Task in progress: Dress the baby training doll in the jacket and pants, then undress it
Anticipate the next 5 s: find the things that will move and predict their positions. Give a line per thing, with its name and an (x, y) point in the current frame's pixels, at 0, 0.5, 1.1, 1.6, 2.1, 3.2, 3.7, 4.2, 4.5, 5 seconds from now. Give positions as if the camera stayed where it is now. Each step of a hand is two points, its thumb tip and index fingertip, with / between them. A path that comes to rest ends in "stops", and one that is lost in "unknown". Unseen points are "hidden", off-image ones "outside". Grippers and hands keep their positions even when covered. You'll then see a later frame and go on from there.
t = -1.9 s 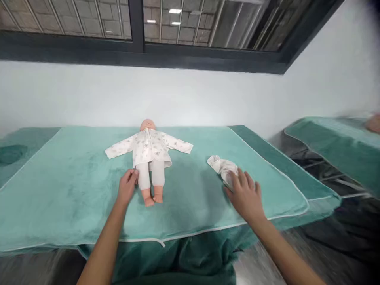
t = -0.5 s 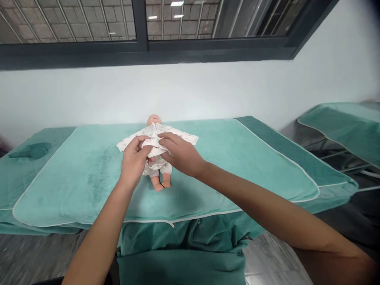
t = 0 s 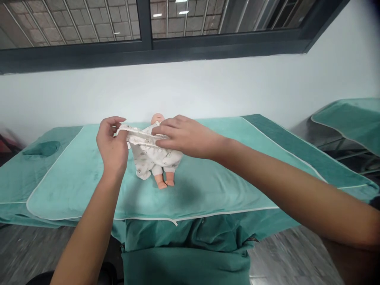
white patterned baby pants: (151, 154) (166, 152) (163, 166) (163, 164) (168, 168) (166, 178) (169, 191) (174, 181) (173, 177) (169, 165)
left hand: (126, 131)/(125, 121) (161, 154)/(165, 148) (153, 136)/(153, 140) (150, 140)/(154, 139) (169, 163)/(172, 156) (165, 159)/(167, 159) (169, 177)/(170, 176) (173, 182)/(177, 170) (171, 171)/(172, 165) (162, 151)/(164, 147)
right hand: (166, 142)/(155, 146) (167, 146)/(171, 146) (163, 161)/(175, 158) (162, 138)/(162, 145) unknown

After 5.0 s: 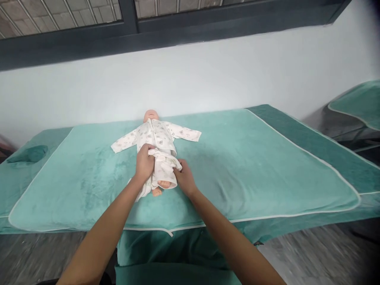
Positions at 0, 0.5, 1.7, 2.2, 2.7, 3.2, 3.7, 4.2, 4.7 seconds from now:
white patterned baby pants: (161, 172) (151, 172) (151, 172) (153, 172) (151, 173) (155, 172) (155, 173) (156, 174) (155, 189)
left hand: (152, 156)/(155, 151) (145, 155)/(145, 150) (145, 154)/(147, 154) (152, 169)/(155, 166) (144, 158)/(150, 162) (155, 167)/(155, 165) (150, 154)/(154, 158) (145, 155)/(147, 157) (149, 189)/(148, 185)
right hand: (173, 167)/(173, 163) (154, 155)/(162, 157) (147, 162)/(142, 156) (150, 158)/(150, 161) unknown

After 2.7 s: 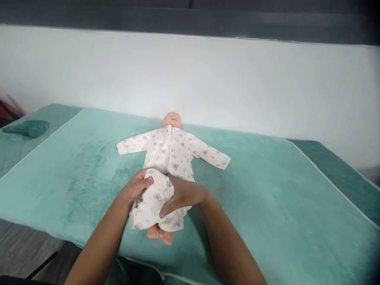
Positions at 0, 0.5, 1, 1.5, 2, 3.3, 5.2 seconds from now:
white patterned baby pants: (158, 202) (163, 204) (162, 204) (163, 206) (156, 222) (155, 219) (152, 208)
left hand: (153, 180)/(159, 182) (164, 196)/(164, 188) (163, 179)/(165, 180) (157, 178)/(157, 175) (151, 236)/(150, 220) (142, 217)/(140, 209) (133, 193)/(131, 197)

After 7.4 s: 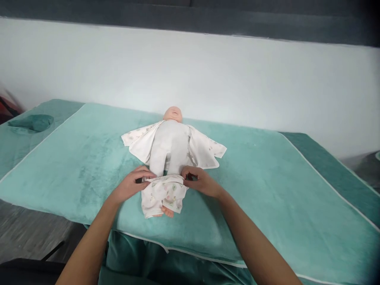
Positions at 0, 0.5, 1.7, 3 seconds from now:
white patterned baby pants: (164, 194) (163, 190) (168, 176) (173, 169)
left hand: (151, 182)/(156, 179) (146, 171)/(142, 173) (156, 153)/(157, 148) (159, 147)/(162, 145)
right hand: (181, 181)/(186, 181) (186, 182)/(189, 182) (187, 150)/(187, 155) (187, 149)/(187, 146)

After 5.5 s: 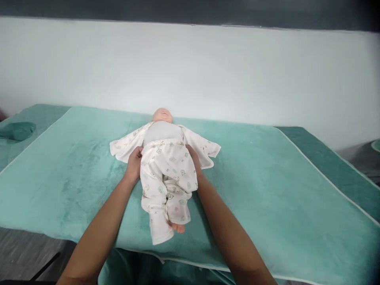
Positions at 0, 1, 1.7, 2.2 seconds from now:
left hand: (150, 155)/(145, 157) (146, 149)/(143, 150) (150, 136)/(149, 139) (154, 129)/(152, 133)
right hand: (178, 151)/(179, 153) (179, 148)/(179, 150) (170, 140)/(177, 142) (179, 130)/(184, 137)

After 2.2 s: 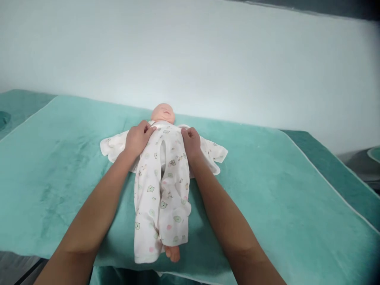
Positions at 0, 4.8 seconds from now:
white patterned baby pants: (162, 188) (156, 181)
right hand: (182, 130)/(187, 139) (173, 143)/(172, 144)

